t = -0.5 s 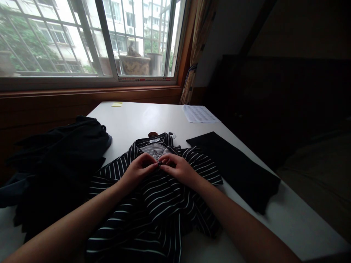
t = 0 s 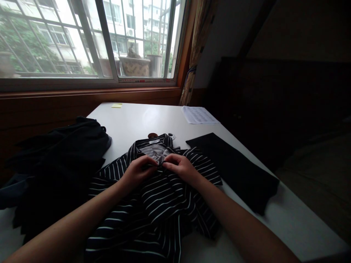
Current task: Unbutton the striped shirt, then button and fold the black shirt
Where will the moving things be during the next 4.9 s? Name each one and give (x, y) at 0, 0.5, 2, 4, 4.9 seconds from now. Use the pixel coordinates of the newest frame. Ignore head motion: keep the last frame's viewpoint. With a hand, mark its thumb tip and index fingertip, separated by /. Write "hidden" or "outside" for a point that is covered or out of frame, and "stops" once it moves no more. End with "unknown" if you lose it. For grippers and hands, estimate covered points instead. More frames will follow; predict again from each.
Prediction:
left hand: (157, 168)/(157, 166) (153, 163)/(154, 164) (147, 157)/(146, 156) outside (130, 145)/(131, 147)
right hand: (163, 165)/(164, 164) (165, 163)/(166, 161) (175, 154)/(176, 155) (180, 147)/(180, 146) (169, 169)/(164, 168)

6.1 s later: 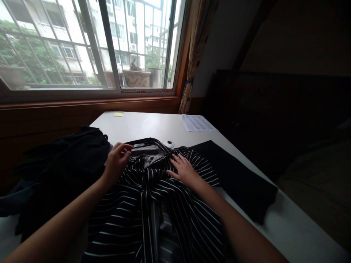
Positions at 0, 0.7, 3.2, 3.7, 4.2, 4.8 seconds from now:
black shirt with white stripes: (152, 201) (151, 202) hidden hidden (77, 162) (76, 169)
left hand: (132, 150)/(133, 150) (148, 179)/(149, 174) unknown
right hand: (167, 171)/(169, 159) (160, 182)/(157, 169) (165, 169)/(160, 168) (162, 174)/(157, 173) (162, 174)/(157, 173) (183, 155)/(183, 150)

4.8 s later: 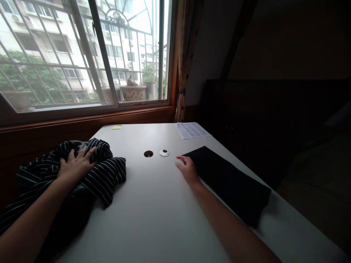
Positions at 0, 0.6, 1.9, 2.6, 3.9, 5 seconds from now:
black shirt with white stripes: (74, 184) (65, 182) stops
black polo shirt: (228, 180) (228, 180) (166, 182) (161, 195) (169, 193) (153, 175)
left hand: (98, 159)/(93, 147) (136, 182)/(141, 177) (144, 186)/(146, 188) (136, 179)/(142, 170) (137, 217)/(146, 197) (118, 167)/(114, 165)
right hand: (177, 163)/(176, 158) (192, 162)/(190, 163) unknown

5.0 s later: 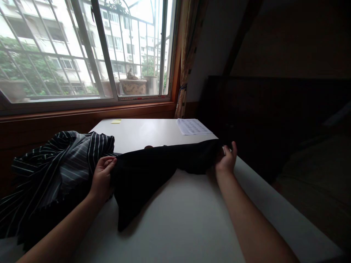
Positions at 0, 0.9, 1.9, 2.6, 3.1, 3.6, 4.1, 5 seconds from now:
black polo shirt: (156, 168) (157, 176) (176, 191) (165, 197) (153, 196) (151, 189) (154, 189) (151, 210)
left hand: (119, 160)/(114, 158) (136, 172)/(137, 168) (146, 196)/(164, 193) (148, 199)/(165, 192) (131, 183)/(140, 181) (108, 172)/(109, 175) unknown
right hand: (225, 146)/(234, 141) (200, 147)/(203, 142) (180, 158)/(176, 158) (168, 180)/(161, 168) (172, 190)/(164, 170) (195, 161)/(191, 162) (199, 158)/(190, 152) (156, 188)/(158, 189)

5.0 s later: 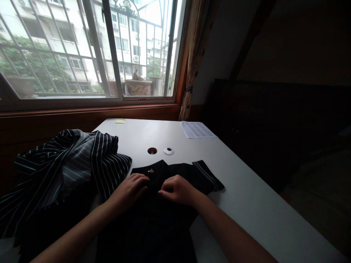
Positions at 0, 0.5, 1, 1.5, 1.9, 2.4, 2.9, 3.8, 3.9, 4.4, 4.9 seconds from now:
black polo shirt: (154, 218) (154, 218) (154, 216) (154, 215) (153, 216) (152, 209) (151, 206) (150, 203) (150, 202) (150, 201) (150, 198)
left hand: (146, 188)/(151, 182) (149, 194)/(150, 191) (151, 191)/(152, 189) (150, 189)/(149, 192) (150, 186)/(147, 188) stops
right hand: (160, 193)/(162, 195) (159, 190)/(156, 187) (159, 187)/(157, 184) (162, 183)/(157, 184) (156, 189)/(155, 189) stops

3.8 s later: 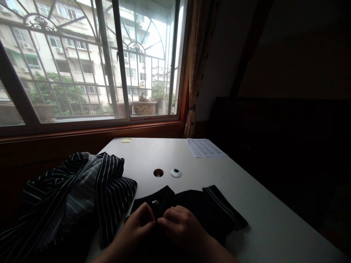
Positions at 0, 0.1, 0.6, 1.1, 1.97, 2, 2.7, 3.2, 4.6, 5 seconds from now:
black polo shirt: (158, 244) (158, 243) (157, 241) (158, 238) (161, 238) (161, 238) (163, 246) (164, 246) stops
left hand: (156, 222)/(152, 221) (156, 222)/(152, 221) (155, 221)/(152, 221) (155, 222)/(152, 222) (153, 226)/(155, 224) (153, 226)/(155, 225) (157, 227)/(157, 226) (158, 228)/(155, 231) (164, 213)/(161, 213) (168, 217)/(166, 216)
right hand: (162, 224)/(160, 225) (163, 224)/(159, 224) (163, 224)/(159, 223) (164, 225)/(159, 224) (170, 219)/(160, 206) (170, 219)/(160, 207) (171, 214)/(164, 212) (169, 216)/(161, 213) (172, 218)/(168, 206) (175, 206)/(172, 205)

